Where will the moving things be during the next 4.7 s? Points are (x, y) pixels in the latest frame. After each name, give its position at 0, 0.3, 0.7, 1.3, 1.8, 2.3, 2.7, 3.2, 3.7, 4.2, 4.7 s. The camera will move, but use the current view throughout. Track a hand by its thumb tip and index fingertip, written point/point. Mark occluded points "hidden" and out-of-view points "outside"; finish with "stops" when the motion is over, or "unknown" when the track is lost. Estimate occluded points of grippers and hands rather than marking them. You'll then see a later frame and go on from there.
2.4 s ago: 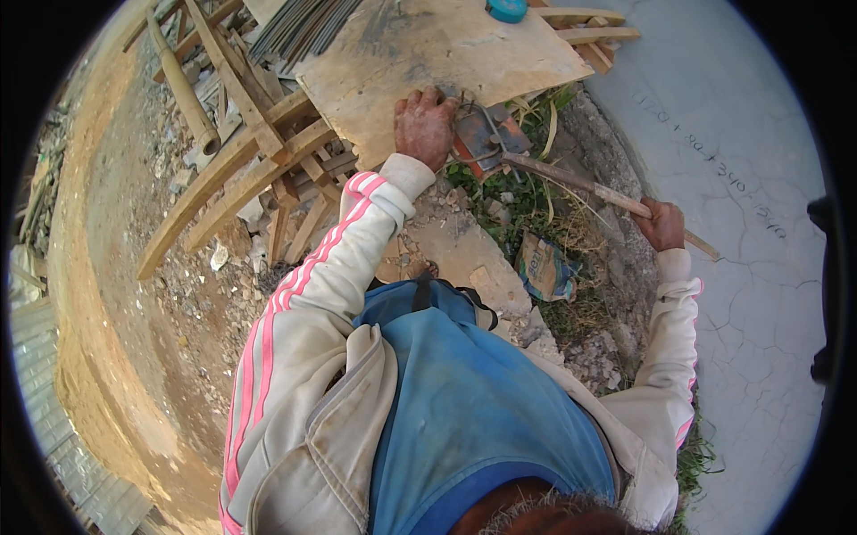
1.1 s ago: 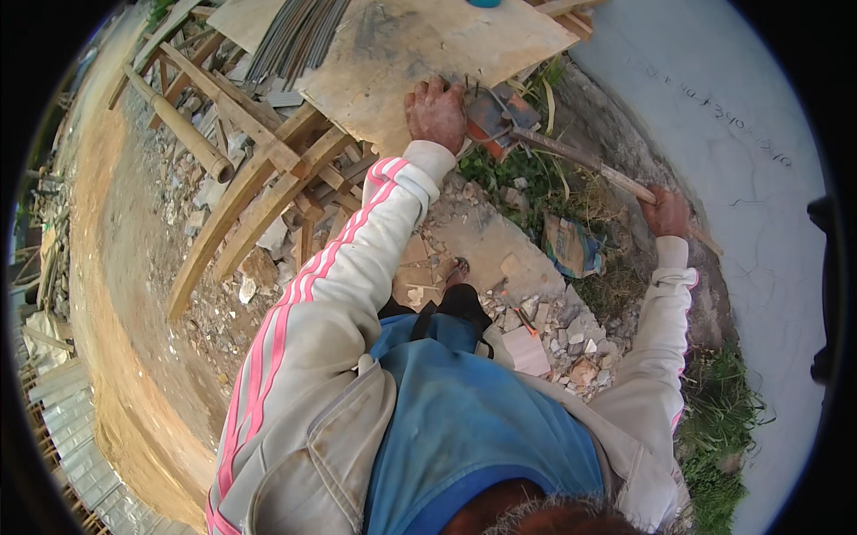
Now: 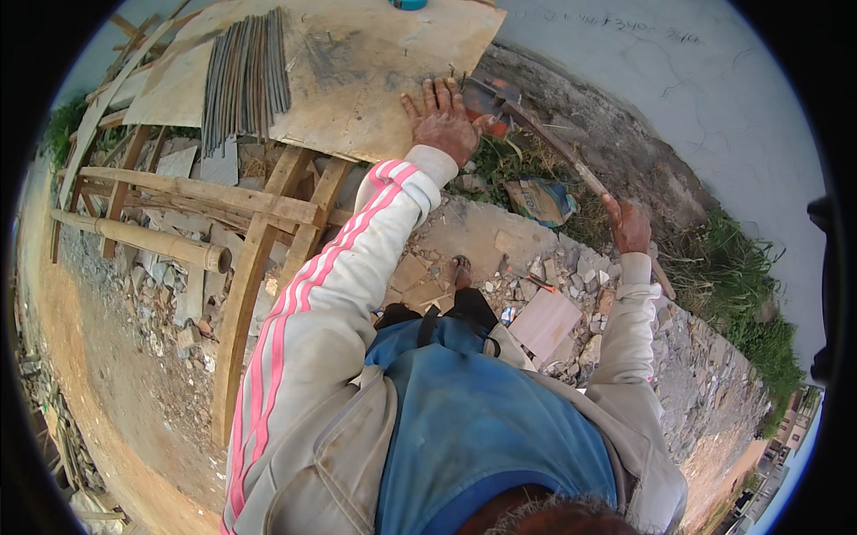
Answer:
long rusty rebar bending wrench: (584, 173) (562, 192) (569, 186) (555, 189) (556, 196) (544, 214) (548, 199) (537, 199) (528, 202) (531, 188) (564, 130)
short steel rebar bent into a loop: (482, 88) (483, 86) (486, 86) (479, 85) (484, 84) (489, 84) (489, 85) (489, 86) (491, 85) (477, 83) (461, 90)
right hand: (603, 195)/(612, 210) (576, 228)/(582, 249) (585, 227)/(596, 231) (603, 280)/(601, 301) (597, 327)/(594, 348) (557, 347)/(554, 368) (575, 340)/(575, 359) (563, 344)/(561, 368) (539, 357)/(540, 384) (541, 328)/(537, 346) (563, 261)/(561, 275)

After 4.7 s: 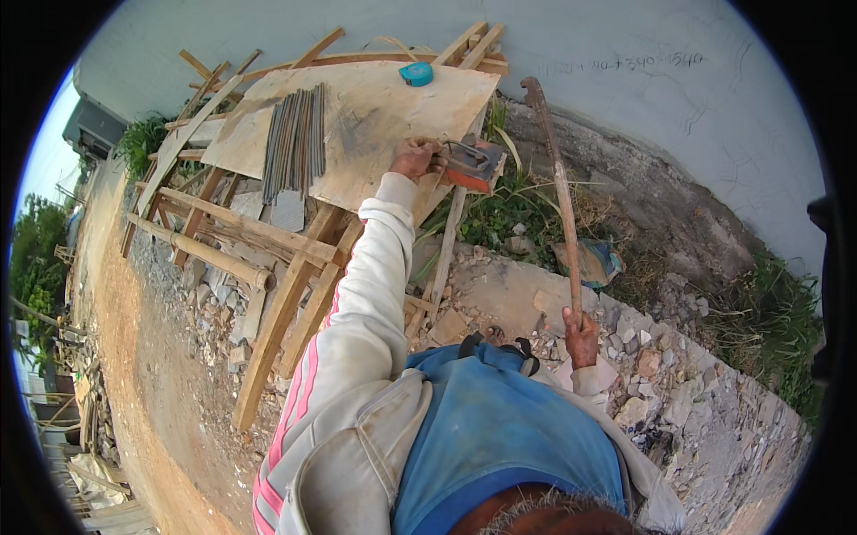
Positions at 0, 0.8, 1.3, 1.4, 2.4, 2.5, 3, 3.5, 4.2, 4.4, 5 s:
long rusty rebar bending wrench: (561, 181) (565, 296) hidden hidden hidden hidden hidden hidden (666, 227) (699, 198) (708, 232)
short steel rebar bent into a loop: (463, 154) (474, 294) (405, 399) (397, 402) hidden hidden hidden hidden hidden hidden hidden
left hand: (436, 144)/(440, 146) (460, 288)/(460, 279) (397, 397)/(390, 398) (389, 402)/(382, 403) (430, 399)/(428, 399) (425, 392)/(423, 392) (387, 252)/(393, 247) (332, 158)/(311, 156) (311, 157)/(298, 157) (306, 156)/(297, 157) (284, 156)/(291, 163)
right hand: (564, 310)/(564, 324) (565, 310)/(564, 312) (560, 356)/(561, 359) (555, 355)/(557, 358) (564, 344)/(567, 348) (568, 341)/(571, 346) (558, 330)/(560, 335) (554, 351)/(554, 358) (618, 300)/(599, 301) (634, 270)/(604, 266) (633, 276)/(619, 292)

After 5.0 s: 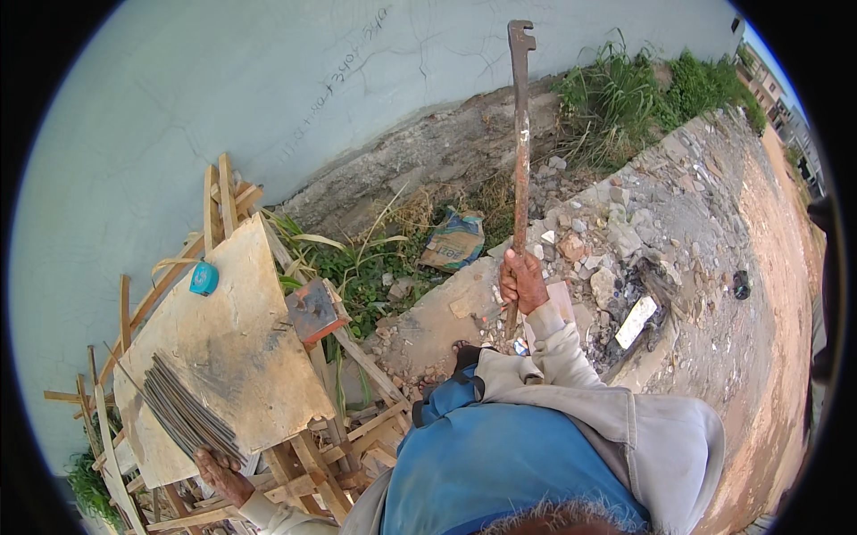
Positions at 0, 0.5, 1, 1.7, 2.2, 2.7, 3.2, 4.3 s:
long rusty rebar bending wrench: (522, 147) (484, 177) (432, 231) (397, 235) (376, 231) (389, 238) (405, 225) (374, 216)
thin steel rebar rod: (155, 412) (300, 346) (339, 286) (330, 297) (319, 298) (333, 295) (335, 294) (342, 293)
left hand: (197, 450)/(207, 448) (382, 298)/(377, 291) (442, 264)/(444, 266) (373, 290)/(383, 297) (280, 330)/(269, 321) (275, 319)/(267, 313) (273, 320)/(261, 315) (269, 330)/(258, 316)
right hand: (506, 248)/(509, 268) (480, 223)/(493, 238) (445, 256)/(443, 258) (419, 264)/(424, 264) (403, 259)/(412, 260) (407, 268)/(415, 267) (426, 235)/(434, 235) (388, 209)/(393, 191)

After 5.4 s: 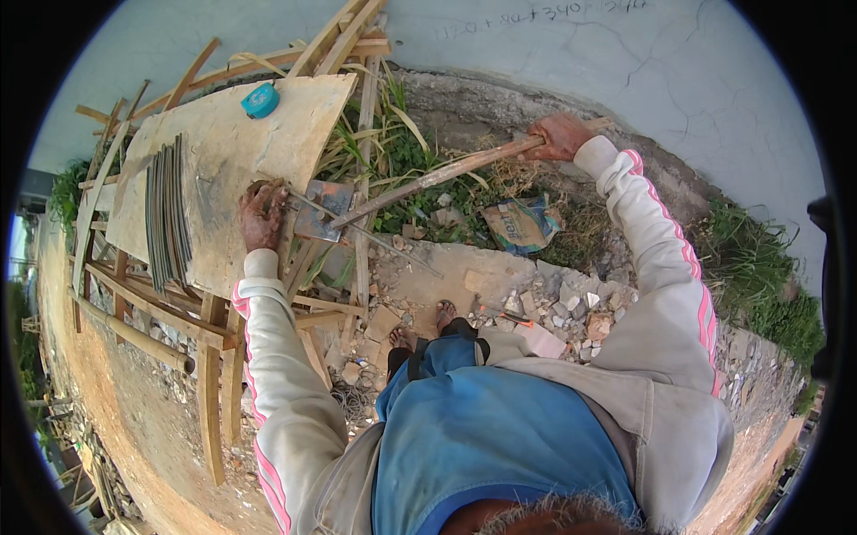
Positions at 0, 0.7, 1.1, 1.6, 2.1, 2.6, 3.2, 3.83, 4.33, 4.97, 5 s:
long rusty rebar bending wrench: (449, 171) (468, 170) (481, 204) (477, 244) (480, 242) (444, 283) (445, 273) (440, 281) (406, 302) (397, 309) (396, 310)
thin steel rebar rod: (348, 225) (352, 211) (360, 198) (353, 198) (326, 220) (328, 222) (333, 217) (330, 219) stops
left hand: (286, 191)/(280, 180) (287, 187)/(284, 174) (294, 179)/(292, 164) (290, 183)/(285, 168) (359, 310)/(348, 303) (325, 300)/(321, 290) (331, 303)/(324, 292) (329, 297)/(318, 279) (306, 284)/(303, 270) (303, 296)/(298, 279) (303, 294)/(299, 276)
right hand: (527, 157)/(547, 144) (581, 158)/(592, 155) (605, 258)/(619, 253) (564, 363)/(588, 358) (557, 363)/(588, 359) (492, 422)/(531, 419) (499, 410)/(532, 406) (480, 418)/(513, 417) (432, 433)/(466, 434) (426, 439)/(445, 444) (425, 439)/(445, 443)

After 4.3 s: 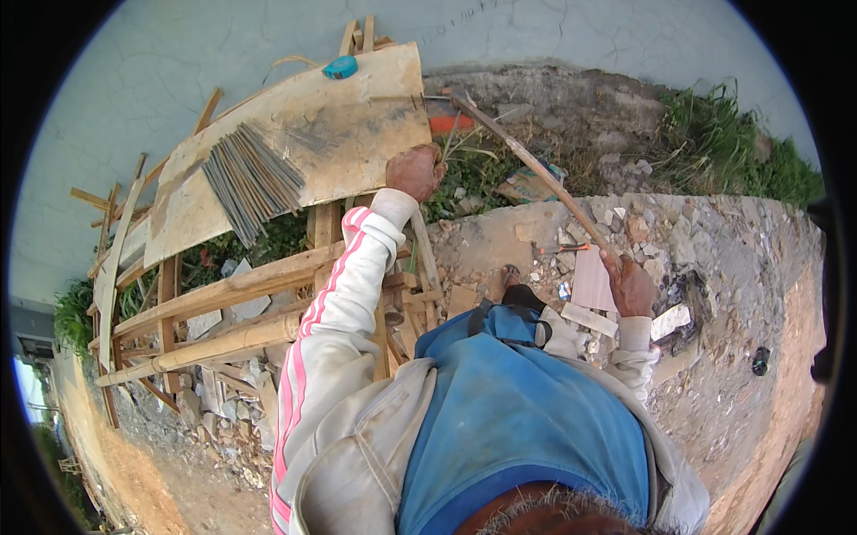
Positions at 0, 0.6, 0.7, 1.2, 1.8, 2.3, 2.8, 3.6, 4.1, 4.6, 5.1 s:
long rusty rebar bending wrench: (528, 158) (523, 168) (523, 168) (517, 164) (575, 89) (564, 102) (508, 77) (485, 85) stops
thin steel rebar rod: (457, 103) (456, 105) (456, 106) (457, 102) (452, 106) (438, 70) (438, 75) (429, 106) stops
left hand: (444, 167)/(434, 161) (443, 179)/(432, 169) (443, 177)/(432, 167) (436, 176)/(429, 164) (447, 168)/(436, 156) (440, 123)/(432, 117) (437, 120)/(428, 121) (423, 161)/(409, 169) (422, 164)/(407, 178) (418, 159)/(402, 173) (415, 130)/(409, 125)
right hand: (603, 255)/(621, 262) (602, 265)/(612, 282) (602, 264)/(611, 281) (596, 270)/(608, 282) (574, 180)/(578, 192) (550, 123)/(554, 134) (515, 96)/(509, 104) (496, 111)/(498, 117) (500, 115)/(501, 121) (500, 116)/(501, 122) (503, 110)/(505, 114)

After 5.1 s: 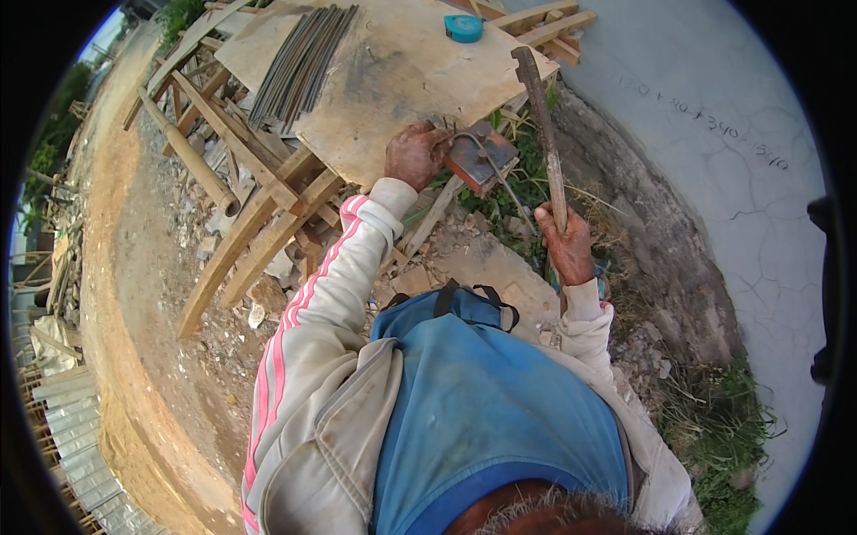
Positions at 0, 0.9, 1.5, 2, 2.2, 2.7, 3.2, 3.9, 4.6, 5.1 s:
long rusty rebar bending wrench: (554, 174) (601, 206) (595, 186) (596, 188) (599, 196) (605, 228) (582, 259) (573, 262) (554, 271) (565, 270)
thin steel rebar rod: (478, 140) (480, 144) (481, 146) (481, 148) (485, 148) (491, 151) (505, 154) stops
left hand: (445, 145)/(449, 134) (448, 146)/(450, 137) (446, 145)/(450, 137) (447, 145)/(450, 136) (446, 144)/(451, 134) (455, 141)/(458, 132) (466, 136)/(470, 131) (462, 138)/(466, 131) stops
right hand: (539, 212)/(543, 216) (603, 218)/(623, 219) (602, 196)/(623, 191) (672, 215)/(685, 217) (672, 225)/(683, 230) (670, 298)/(678, 303) (597, 379)/(614, 385) (602, 382)/(614, 392) (571, 404)/(574, 426) (589, 404)/(592, 433)

